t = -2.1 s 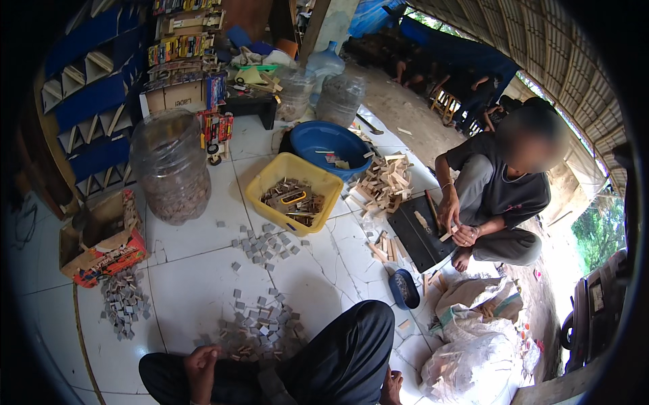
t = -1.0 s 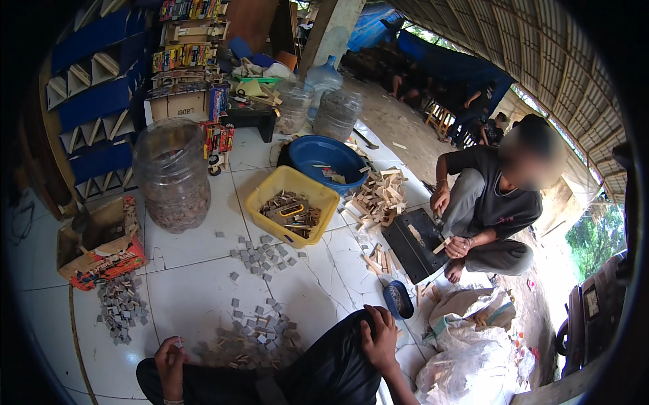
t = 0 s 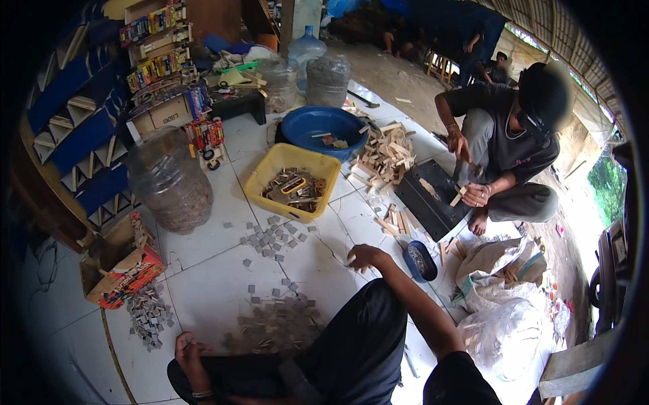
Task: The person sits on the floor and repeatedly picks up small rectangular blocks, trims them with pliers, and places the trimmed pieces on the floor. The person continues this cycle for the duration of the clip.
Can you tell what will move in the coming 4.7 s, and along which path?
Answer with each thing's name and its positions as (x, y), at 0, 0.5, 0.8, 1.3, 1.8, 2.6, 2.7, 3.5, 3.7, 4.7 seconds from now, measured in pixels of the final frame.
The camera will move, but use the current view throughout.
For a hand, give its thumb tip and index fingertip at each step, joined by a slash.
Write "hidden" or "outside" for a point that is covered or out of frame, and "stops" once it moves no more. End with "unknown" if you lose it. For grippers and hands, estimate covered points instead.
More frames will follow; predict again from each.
small pale wooden piece: (345, 260) (379, 209) (381, 207) (358, 231) (237, 301) (278, 222) hidden hidden hidden hidden
left hand: (192, 340)/(192, 334) (196, 338)/(190, 327) (199, 339)/(199, 335) (198, 338)/(200, 332) (207, 333)/(206, 326) (209, 334)/(211, 329) (212, 335)/(213, 330) (251, 355)/(245, 345) (239, 347)/(233, 340) (250, 326)/(244, 314)
right hand: (348, 264)/(348, 265) (372, 221)/(376, 212) (379, 218)/(380, 211) (360, 238)/(355, 233) (242, 306)/(228, 296) (283, 258)/(289, 225) (284, 294)/(275, 264) (275, 352)/(272, 348) (303, 311)/(297, 310) (396, 371)/(411, 354)

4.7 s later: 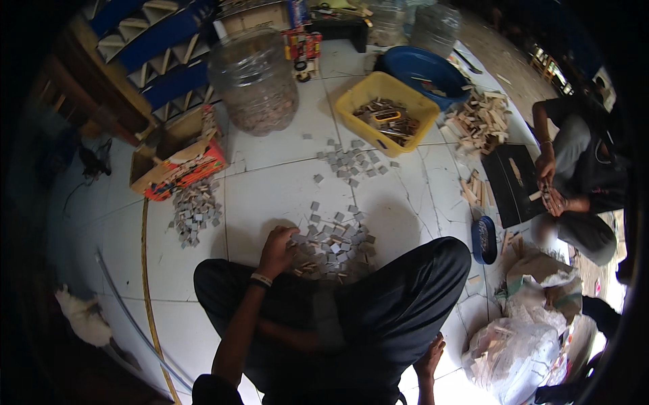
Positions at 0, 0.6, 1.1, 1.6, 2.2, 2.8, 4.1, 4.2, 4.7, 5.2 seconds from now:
pliers with worn white handles: hidden (479, 305) (350, 298) (338, 301) (337, 302) (332, 301) (323, 305) (323, 305) (321, 306) (313, 327)
small grey-faced block with wire: (294, 240) (294, 236) (302, 258) (308, 270) (305, 273) (303, 270) (283, 273) (283, 273) (284, 273) (281, 286)
left hand: (298, 245)/(296, 231) (301, 239)/(294, 235) (306, 263)/(304, 251) (308, 273)/(308, 263) (306, 274)/(307, 265) (305, 273)/(306, 261) (278, 271)/(287, 265) (277, 271)/(286, 265) (278, 272)/(291, 265) (281, 298)/(298, 289)
right hand: (414, 343)/(436, 332) (476, 313)/(489, 292) (359, 331)/(364, 299) (348, 337)/(353, 304) (348, 339)/(350, 305) (340, 339)/(344, 306) (344, 334)/(333, 303) (344, 334)/(332, 302) (338, 335)/(332, 303) (330, 364)/(317, 327)

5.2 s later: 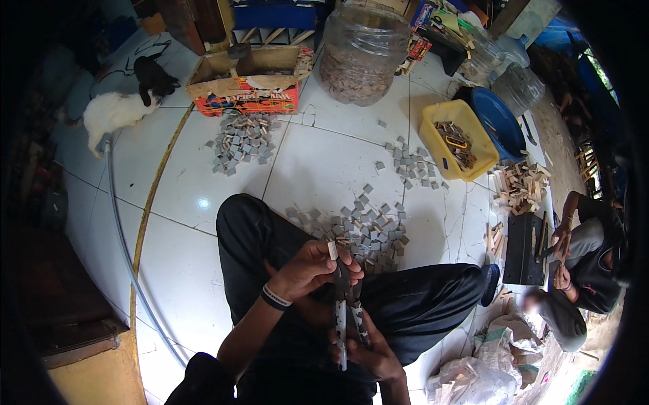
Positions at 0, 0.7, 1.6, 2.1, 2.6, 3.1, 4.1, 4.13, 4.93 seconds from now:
pliers with worn white handles: (346, 302) (344, 294) (344, 302) (349, 291) (351, 291) (351, 290) (383, 288) stops
small grey-faced block with wire: (333, 250) (333, 248) (340, 237) (339, 249) (340, 252) (339, 253) (344, 242) (346, 237) hidden
left hand: (330, 262)/(346, 260) (331, 263)/(341, 252) (335, 230)/(344, 232) (330, 249)/(345, 245) (332, 256)/(349, 248) (331, 257)/(347, 248) (345, 244)/(346, 236) (351, 238)/(351, 230) (289, 210)/(292, 205)
right hand: (346, 344)/(344, 303) (353, 333)/(353, 297) (342, 339)/(350, 300) (342, 331)/(352, 294) (344, 332)/(348, 296) (343, 333)/(347, 296) (363, 314)/(363, 308) (368, 313)/(366, 306) (377, 314)/(377, 294)

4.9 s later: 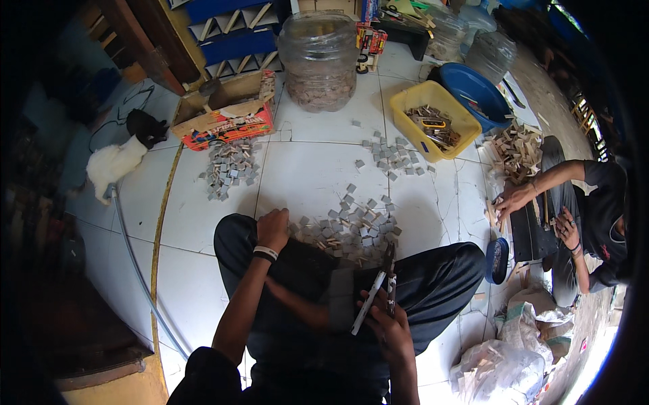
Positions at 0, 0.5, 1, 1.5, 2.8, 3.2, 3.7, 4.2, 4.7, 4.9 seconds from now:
pliers with worn white handles: (383, 282) (360, 282) (356, 285) (341, 289) (339, 289) (343, 291) (355, 288) (351, 290) (338, 301) (342, 300)
small grey-faced block with wire: hidden (325, 238) (335, 249) (323, 245) (312, 241) (317, 249) (301, 236) (306, 242) (312, 259) (317, 259)
left hand: (283, 223)/(285, 217) (326, 242)/(328, 232) (335, 252)/(338, 239) (326, 248)/(328, 235) (316, 246)/(318, 232) (320, 252)/(321, 238) (299, 238)/(305, 231) (307, 244)/(315, 237) (317, 271)/(340, 260) (324, 272)/(339, 264)
right hand: (374, 308)/(374, 288) (357, 323)/(364, 293) (353, 325)/(360, 292) (341, 327)/(340, 294) (341, 323)/(347, 283) (355, 323)/(351, 284) (357, 322)/(361, 282) (352, 321)/(358, 283) (343, 345)/(340, 296) (341, 340)/(343, 295)

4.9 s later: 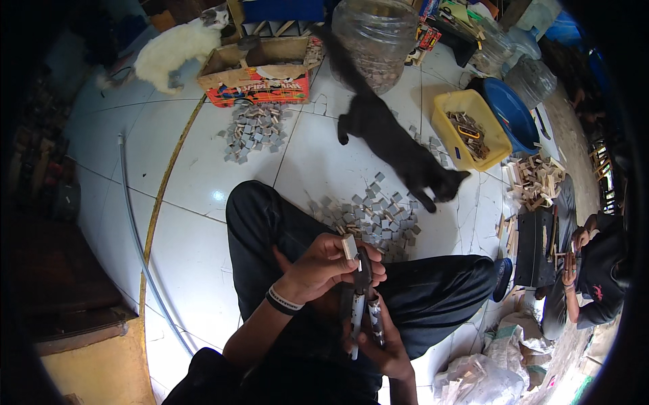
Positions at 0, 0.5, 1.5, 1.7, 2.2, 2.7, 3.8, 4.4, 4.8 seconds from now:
pliers with worn white handles: (364, 294) (358, 289) (363, 283) (358, 284) (401, 310) hidden (433, 310) (388, 274) (389, 279)
small grey-faced block with wire: (350, 247) (350, 244) (350, 247) (349, 247) (363, 234) (377, 244) hidden hidden hidden
left hand: (357, 263)/(371, 256) (352, 255)/(366, 250) (347, 252)/(358, 245) (344, 255)/(350, 246) (357, 238)/(366, 233) (373, 239)/(377, 241) (383, 181)/(380, 173) (369, 230)/(372, 220) (375, 240)/(376, 229)
right hand: (356, 335)/(366, 289) (354, 325)/(368, 286) (352, 325)/(364, 280) (347, 323)/(343, 296) (380, 339)/(384, 328) (446, 389)/(446, 382) (420, 339)/(435, 311) (373, 309)/(397, 274) (369, 314)/(392, 281)

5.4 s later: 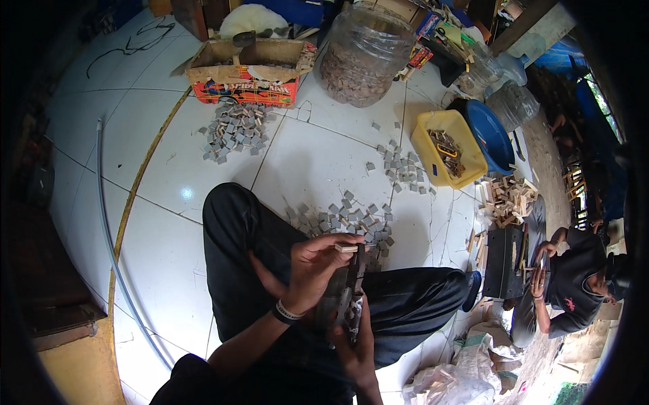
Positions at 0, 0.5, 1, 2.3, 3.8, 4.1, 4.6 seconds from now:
small grey-faced block with wire: (347, 247) (337, 245) (329, 237) (335, 235) (331, 238) (329, 237) (326, 237)
left hand: (348, 249)/(356, 234) (334, 248)/(337, 233) (329, 236)/(335, 237) (339, 239)/(345, 234) (335, 244)/(341, 228) stops
right hand: (337, 326)/(354, 291) (357, 318)/(365, 280) (355, 323)/(365, 289) (355, 321)/(369, 286) (360, 315)/(368, 281) (362, 318)/(371, 282) (355, 323)/(368, 285)

